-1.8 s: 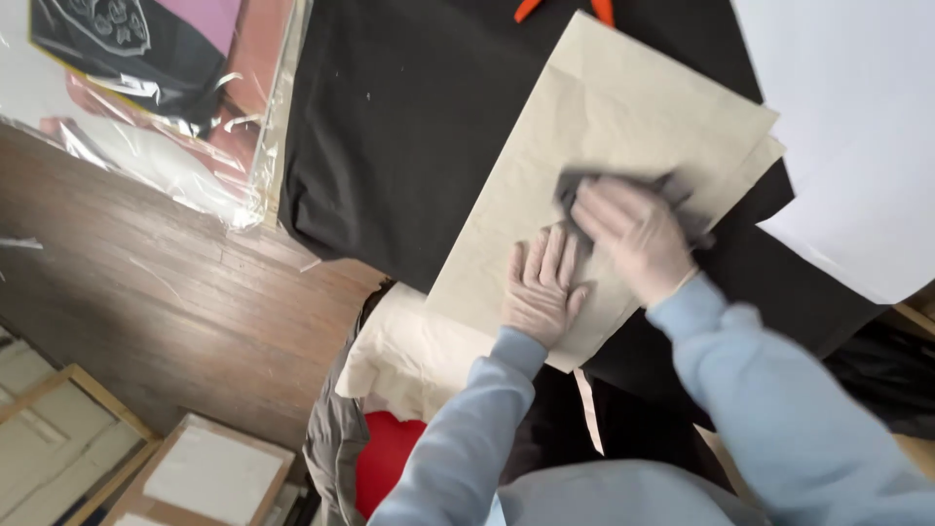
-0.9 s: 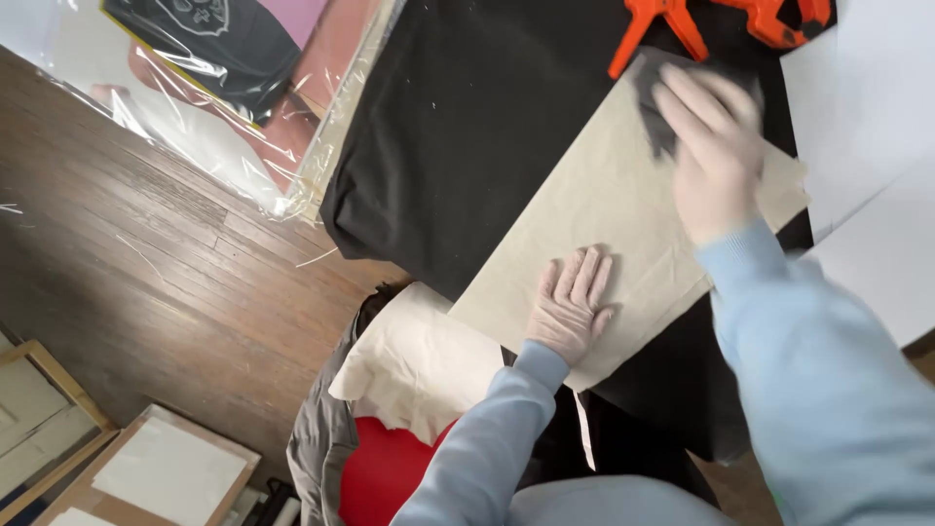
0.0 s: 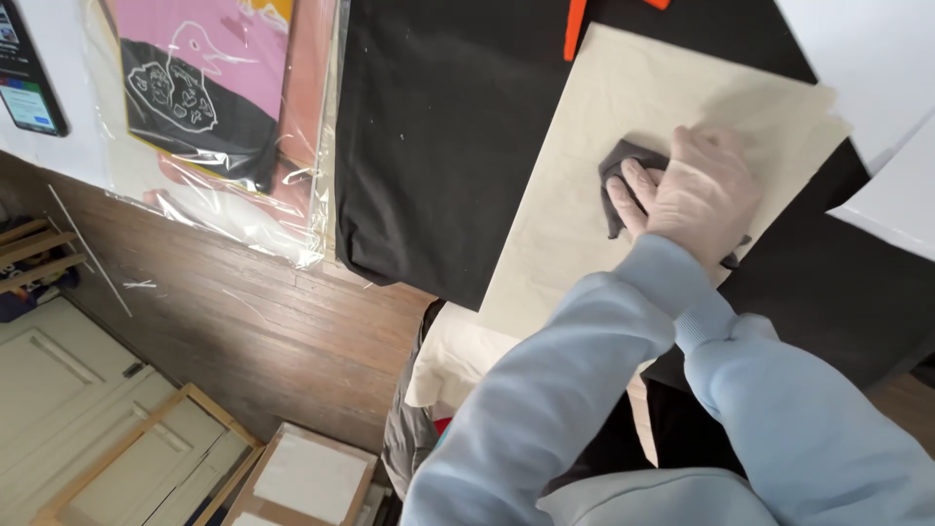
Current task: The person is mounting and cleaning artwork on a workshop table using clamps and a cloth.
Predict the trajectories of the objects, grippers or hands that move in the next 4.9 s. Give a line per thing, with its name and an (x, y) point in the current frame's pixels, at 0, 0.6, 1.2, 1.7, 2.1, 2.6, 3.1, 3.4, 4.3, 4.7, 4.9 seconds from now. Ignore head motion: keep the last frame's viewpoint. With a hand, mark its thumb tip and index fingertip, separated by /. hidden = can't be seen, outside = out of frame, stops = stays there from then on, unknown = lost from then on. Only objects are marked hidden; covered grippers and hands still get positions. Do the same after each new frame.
dark grey wiping cloth: (643, 187) (498, 262) (695, 259) (677, 239) (626, 369) (643, 279) (631, 261) (647, 261) (667, 364) (776, 288) (778, 288)
folded beige fabric: (650, 168) (650, 168) (650, 168) (650, 168) (650, 168) (650, 168) (650, 168) (650, 168) (650, 168) (632, 215) (611, 205)
left hand: (694, 186)/(694, 165) (675, 141)/(672, 155) (668, 180)/(720, 147) (659, 172)/(715, 140) (656, 173)/(715, 143) (650, 162)/(716, 139) (670, 175)/(724, 145) (662, 170)/(730, 151) (624, 210)/(632, 167) (530, 258)/(490, 214) (488, 257)/(488, 242)
right hand: (624, 194)/(628, 179) (501, 331)/(484, 313) (709, 322)/(670, 304) (667, 286)/(637, 265) (619, 407)/(600, 396) (614, 303)/(585, 272) (627, 307)/(607, 282) (631, 278)/(614, 250) (730, 416)/(715, 390) (761, 359)/(805, 321) (765, 361)/(804, 331)

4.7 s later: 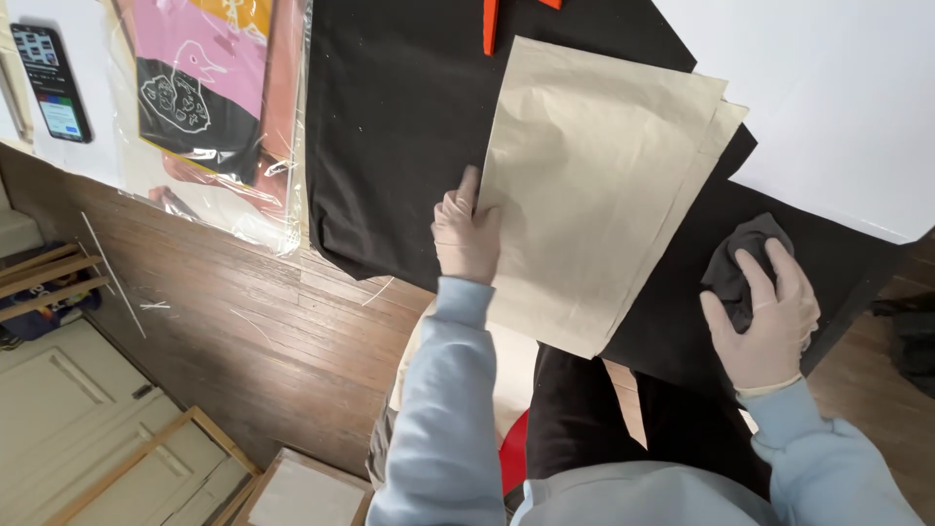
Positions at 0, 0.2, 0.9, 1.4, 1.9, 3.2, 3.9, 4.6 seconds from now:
dark grey wiping cloth: (748, 263) (748, 260) (777, 271) stops
folded beige fabric: (599, 190) (574, 180) (383, 119) stops
pink print with black figure: hidden hidden (584, 185) (585, 178) (573, 242) (423, 365) (390, 372) (277, 209)
white backing paper sheet: (847, 139) (847, 139) (847, 139) (847, 139) (847, 139) outside outside hidden
left hand: (497, 218)/(459, 175) (459, 216)/(458, 202) (365, 164)/(377, 148) (489, 200)/(481, 169) (457, 284)/(449, 254) (346, 414)/(372, 360) (324, 430)/(340, 383) (210, 275)/(229, 248)
right hand: (708, 298)/(742, 255) (708, 294)/(737, 260) (637, 275)/(652, 234) (639, 246)/(641, 218) (657, 314)/(664, 282) outside outside unknown

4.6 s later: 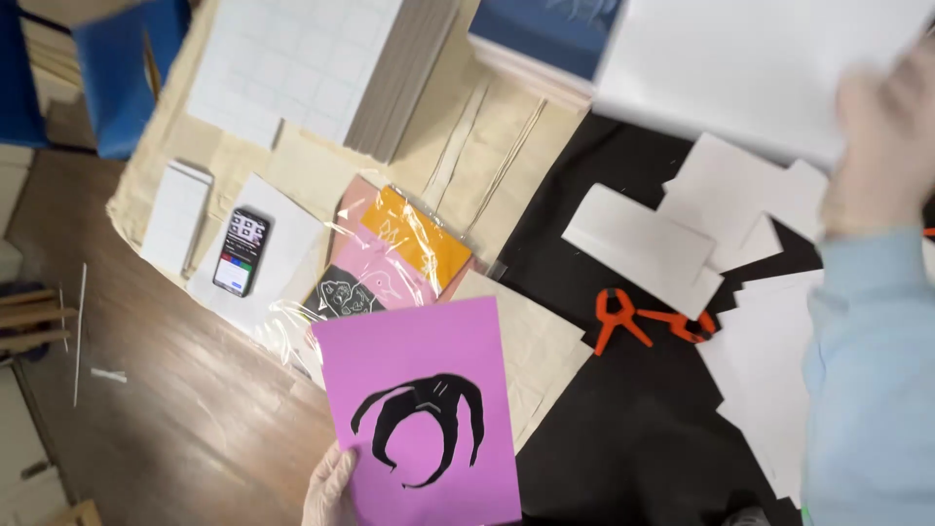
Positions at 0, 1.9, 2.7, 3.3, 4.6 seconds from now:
pink print with black figure: (424, 416) (732, 33) (595, 11) (588, 7) (581, 18)
white backing paper sheet: (760, 66) outside hidden hidden hidden
left hand: (350, 452)/(363, 424) outside outside (538, 76)/outside (483, 132)/(476, 115)

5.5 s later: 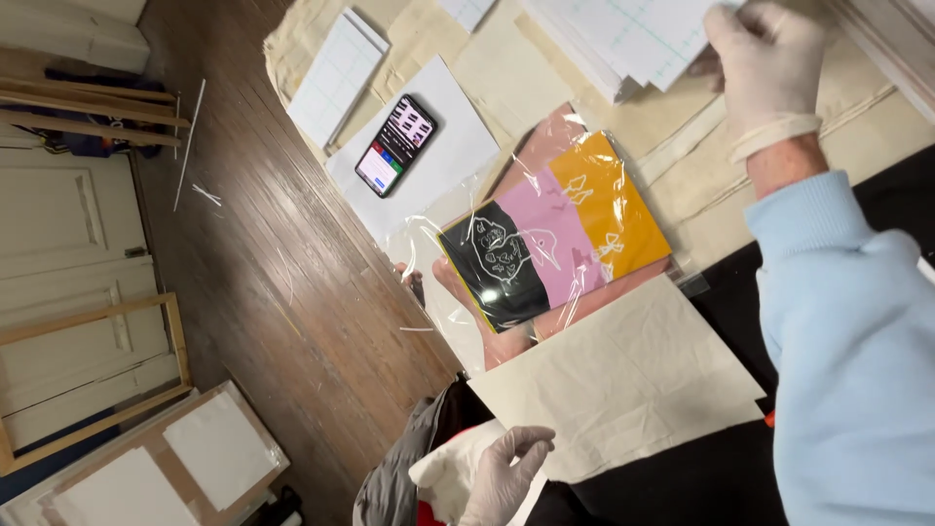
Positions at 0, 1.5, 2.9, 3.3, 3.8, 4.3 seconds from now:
white mounting board with green grid: (643, 26) (869, 259) outside outside outside outside
left hand: (545, 445)/(550, 435) (557, 455)/(600, 344) outside outside outside outside
right hand: (710, 5)/(704, 22) outside outside outside outside outside

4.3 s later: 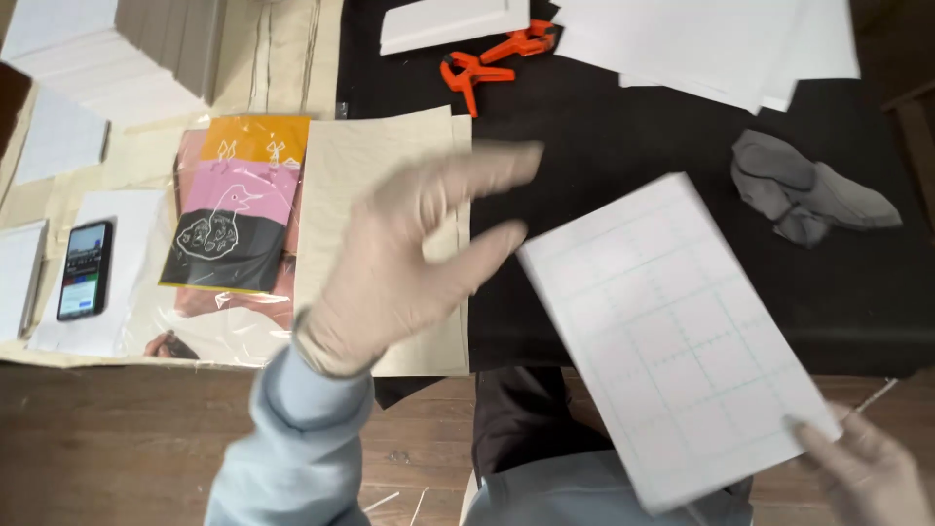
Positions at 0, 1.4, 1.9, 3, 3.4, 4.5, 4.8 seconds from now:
white mounting board with green grid: (675, 343) (558, 248) stops
left hand: (519, 241)/(527, 164) (545, 378)/(558, 321) (560, 372)/(556, 319) (565, 374)/(552, 317) (562, 361)/(550, 312) (604, 407)/(590, 350) (608, 409)/(589, 348)
right hand: (787, 418)/(781, 403) (625, 391)/(618, 347) (621, 387)/(614, 342) (625, 363)/(622, 348) (621, 352)/(620, 336) (620, 337)/(621, 325) (621, 338)/(621, 327)

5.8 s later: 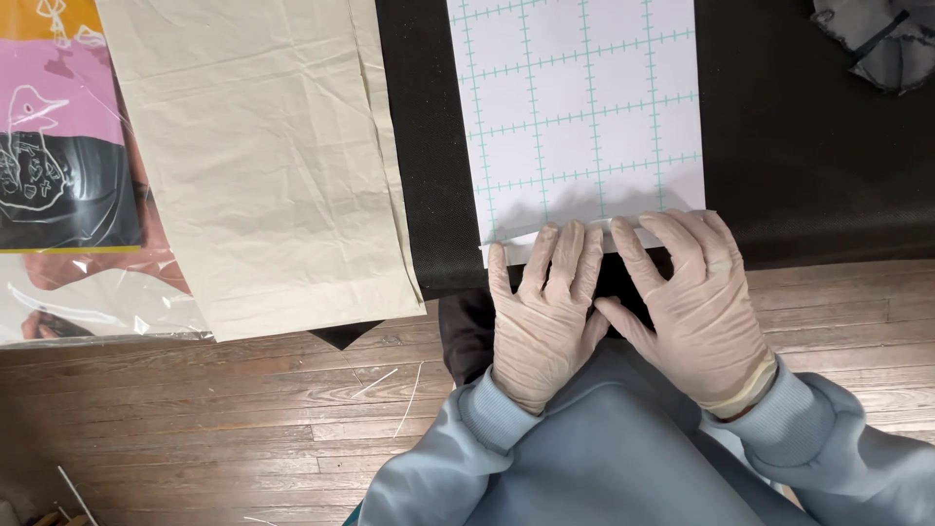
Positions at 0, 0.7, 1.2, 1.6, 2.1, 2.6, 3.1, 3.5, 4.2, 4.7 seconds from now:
left hand: (608, 304)/(593, 232) (602, 307)/(585, 231) (598, 296)/(585, 231) (593, 294)/(582, 229) (590, 292)/(582, 228) (554, 272)/(579, 226) (549, 263)/(567, 224) (540, 266)/(560, 230) (531, 260)/(543, 236) (518, 269)/(531, 240)
right hand: (600, 305)/(616, 226) (607, 296)/(618, 224) (615, 294)/(619, 229) (602, 299)/(608, 229) (601, 302)/(610, 229) (650, 267)/(613, 228) (661, 264)/(627, 230) (664, 259)/(651, 230) (647, 271)/(651, 233) (680, 251)/(680, 227)

